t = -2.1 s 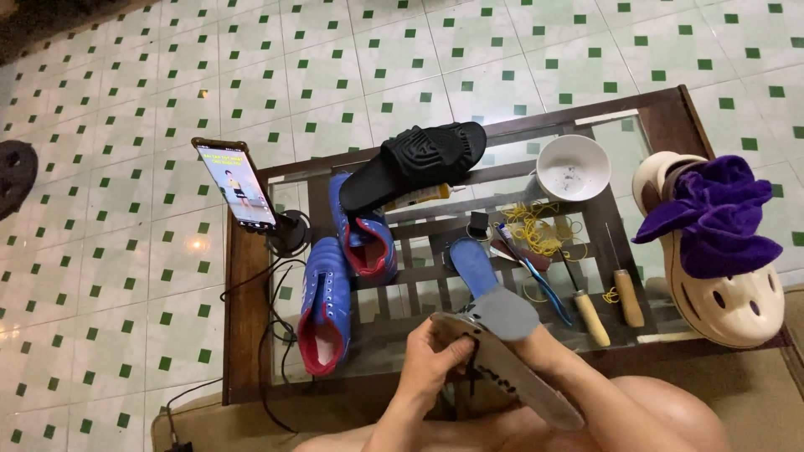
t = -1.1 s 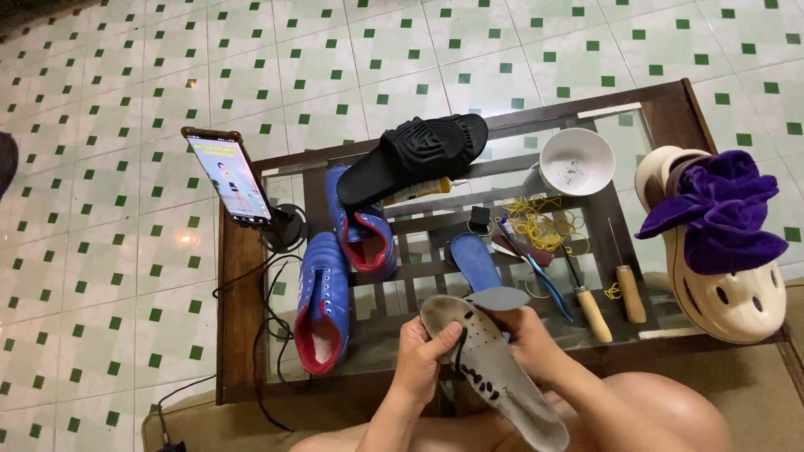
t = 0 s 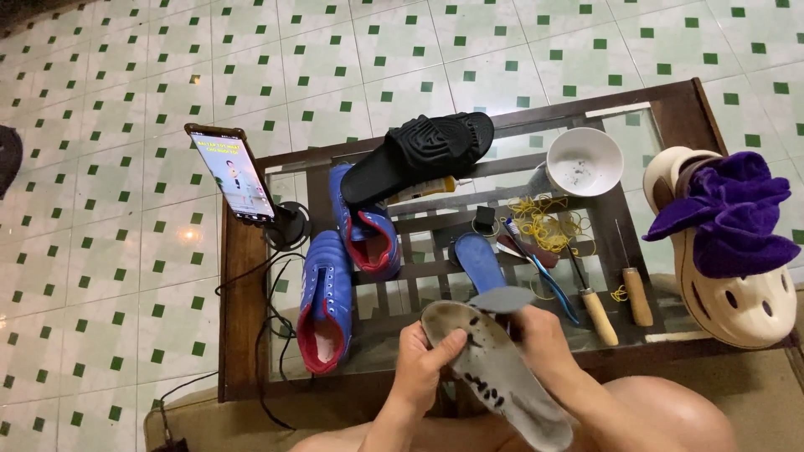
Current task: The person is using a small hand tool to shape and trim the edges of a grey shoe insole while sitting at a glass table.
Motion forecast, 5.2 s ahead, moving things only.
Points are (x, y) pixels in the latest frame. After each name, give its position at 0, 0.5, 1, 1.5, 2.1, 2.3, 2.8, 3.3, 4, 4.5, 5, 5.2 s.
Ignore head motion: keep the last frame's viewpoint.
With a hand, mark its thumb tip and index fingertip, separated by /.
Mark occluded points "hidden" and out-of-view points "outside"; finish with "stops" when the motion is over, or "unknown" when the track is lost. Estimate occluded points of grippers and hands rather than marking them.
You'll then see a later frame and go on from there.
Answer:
grey perforated insole: (498, 372) (501, 379) (478, 341) (495, 340) (493, 351) (492, 359) (488, 351) (491, 357) (492, 364) (498, 360) (501, 364) (495, 353)
black shoelace: (477, 383) (482, 394) (472, 367) (487, 356) (488, 372) (480, 376) (479, 372) (472, 369) (472, 372) (480, 367) stops
left hand: (464, 333)/(467, 328) (467, 344)/(472, 338) (444, 319)/(448, 324) (467, 337)/(474, 331) (474, 341)/(471, 338) (466, 332)/(472, 318) (468, 330)/(470, 334) (461, 328)/(453, 322) (453, 329)/(454, 340) (472, 339)/(465, 328) (475, 350)/(453, 346) (472, 350)/(453, 356)
right hand: (489, 338)/(483, 310) (490, 325)/(482, 321) (499, 319)/(476, 321) (502, 310)/(491, 306) (492, 323)/(482, 312) (491, 316)/(482, 316) (488, 318)/(480, 304) (482, 324)/(473, 320) (480, 330)/(491, 336) (480, 329)/(473, 329) (480, 325)/(471, 318) (480, 323)/(487, 334)

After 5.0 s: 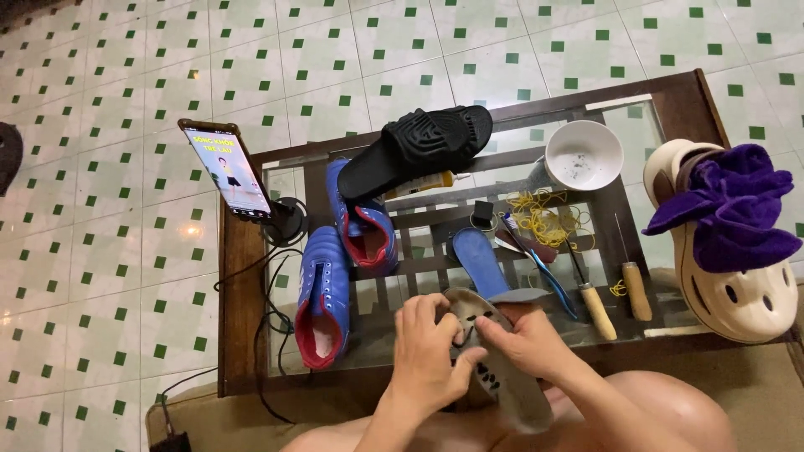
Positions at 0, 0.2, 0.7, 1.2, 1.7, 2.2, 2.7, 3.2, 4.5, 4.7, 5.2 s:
grey perforated insole: (500, 359) (494, 348) (498, 351) (504, 351) (511, 326) (512, 309) (506, 312) (491, 349) (508, 364) (504, 365) (480, 338)
black shoelace: (479, 360) (478, 357) (476, 349) (476, 352) (471, 338) (489, 317) (484, 320) (478, 360) (480, 359) (477, 358) (465, 351)
left hand: (473, 345)/(451, 341) (470, 345)/(451, 351) (467, 353)/(470, 358) (469, 422)/(460, 431) (431, 412)/(449, 406) (292, 216)/(237, 200) (315, 252)/(289, 236) (465, 333)/(466, 329) (467, 343)/(462, 344) (454, 345)/(451, 348) (464, 335)/(458, 341)
right hand: (479, 320)/(470, 313) (479, 318)/(486, 329) (485, 317)/(493, 329) (491, 310)/(495, 328) (505, 293)/(496, 298) (512, 274)/(505, 265) (505, 278)/(498, 273) (473, 326)/(467, 314) (479, 339)/(481, 336) (475, 335)/(477, 339) (476, 334)/(485, 340)

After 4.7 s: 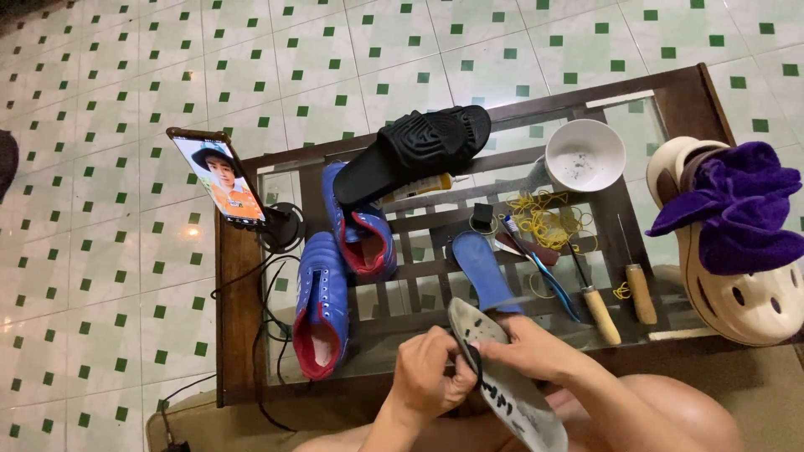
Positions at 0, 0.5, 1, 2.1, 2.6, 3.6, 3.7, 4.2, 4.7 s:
grey perforated insole: (505, 375) (480, 350) (473, 342) (469, 337) (483, 377) (464, 361) (459, 357) (475, 356) (483, 358)
black shoelace: (477, 370) (464, 362) (472, 356) (468, 354) (464, 346) (483, 319) (493, 307) (496, 303) (495, 312)
left hand: (453, 356)/(451, 360) (464, 346)/(458, 352) (465, 349)/(459, 353) (464, 347)/(464, 353) (450, 327)/(451, 330) (432, 315)/(434, 315) (426, 313)/(428, 314) (445, 334)/(456, 320) (453, 329)/(455, 332)
right hand: (475, 344)/(477, 348) (476, 345)/(485, 351) (480, 343)/(494, 354) (478, 341)/(507, 353) (463, 356)/(465, 333) (520, 312)/(516, 307) (530, 297)/(528, 295) (458, 355)/(465, 327) (492, 342)/(467, 326)

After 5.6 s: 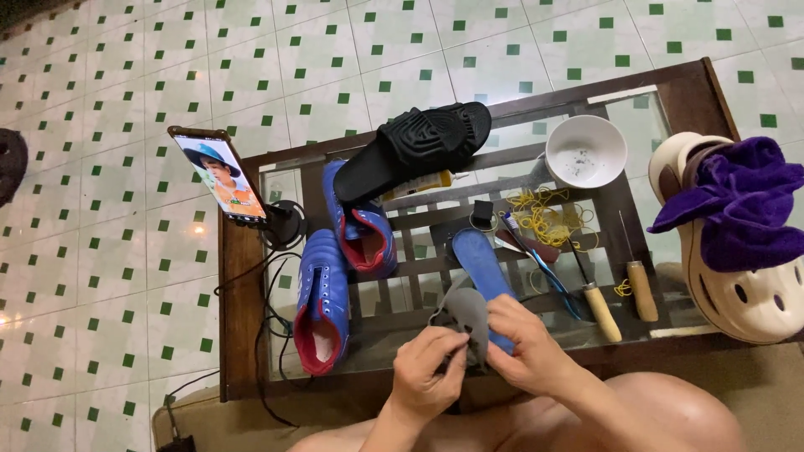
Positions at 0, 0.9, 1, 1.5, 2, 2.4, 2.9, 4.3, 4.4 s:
grey perforated insole: (467, 330) (462, 328) (461, 329) (454, 329) (455, 325) (454, 324) (460, 322) (485, 291) (490, 283)
left hand: (462, 343)/(465, 340) (457, 345)/(457, 344) (456, 352)/(453, 353) (449, 347)/(443, 355) (456, 348)/(453, 354) (459, 348)/(450, 355) (467, 362)/(450, 363) (459, 404)/(452, 410) (445, 395)/(447, 385)
right hand: (479, 336)/(482, 344) (481, 355)/(467, 328) (482, 347)/(466, 322) (470, 344)/(472, 343) (475, 336)/(469, 328) (480, 334)/(473, 326) (487, 324)/(479, 317) (505, 291)/(503, 282) (510, 283)/(508, 276)

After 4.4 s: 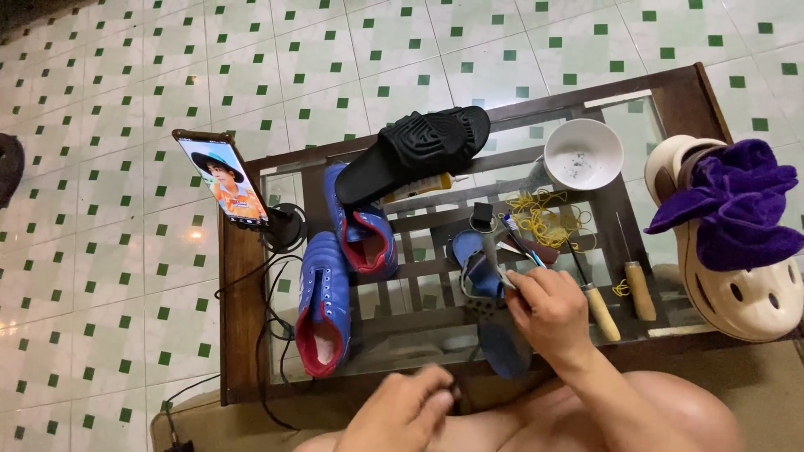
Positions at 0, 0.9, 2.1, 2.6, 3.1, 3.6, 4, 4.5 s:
grey perforated insole: (491, 284) (457, 332) (461, 333) (461, 337) (463, 337) (468, 340) (459, 331) (459, 332)
black shoelace: (465, 364) (467, 382) (468, 382) (467, 367) (466, 359) (468, 357) (463, 343) (461, 340)
left hand: (449, 396)/(450, 386) (443, 336)/(448, 349) (447, 351)/(433, 361) (446, 346)/(425, 360) (448, 351)/(427, 363) (452, 345)/(438, 356) stops
right hand: (511, 285)/(509, 277) (466, 348)/(457, 337) (472, 350)/(462, 345) (465, 343)/(459, 337) (463, 359)/(466, 352) (476, 356)/(480, 360) (464, 351)/(477, 354) (462, 348)/(476, 351)

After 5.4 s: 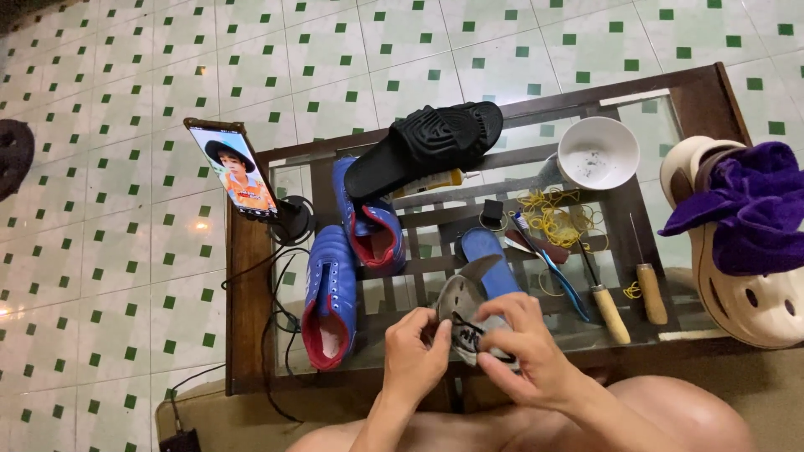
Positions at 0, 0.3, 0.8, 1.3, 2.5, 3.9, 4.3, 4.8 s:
black shoelace: (467, 329) (468, 331) (475, 342) (480, 339) (480, 361) (473, 354) (475, 356) (476, 361)
left hand: (447, 323)/(438, 339) (458, 331)/(455, 337) (436, 317)/(440, 316) (448, 324)/(457, 319) (462, 326)/(460, 315) (466, 332)/(465, 335) (483, 347)/(463, 351) (467, 344)/(465, 344)
right hand: (480, 359)/(485, 356) (472, 343)/(481, 346) (497, 325)/(483, 326) (474, 336)/(471, 321) (482, 319)/(476, 325) (480, 321)/(498, 332) stops

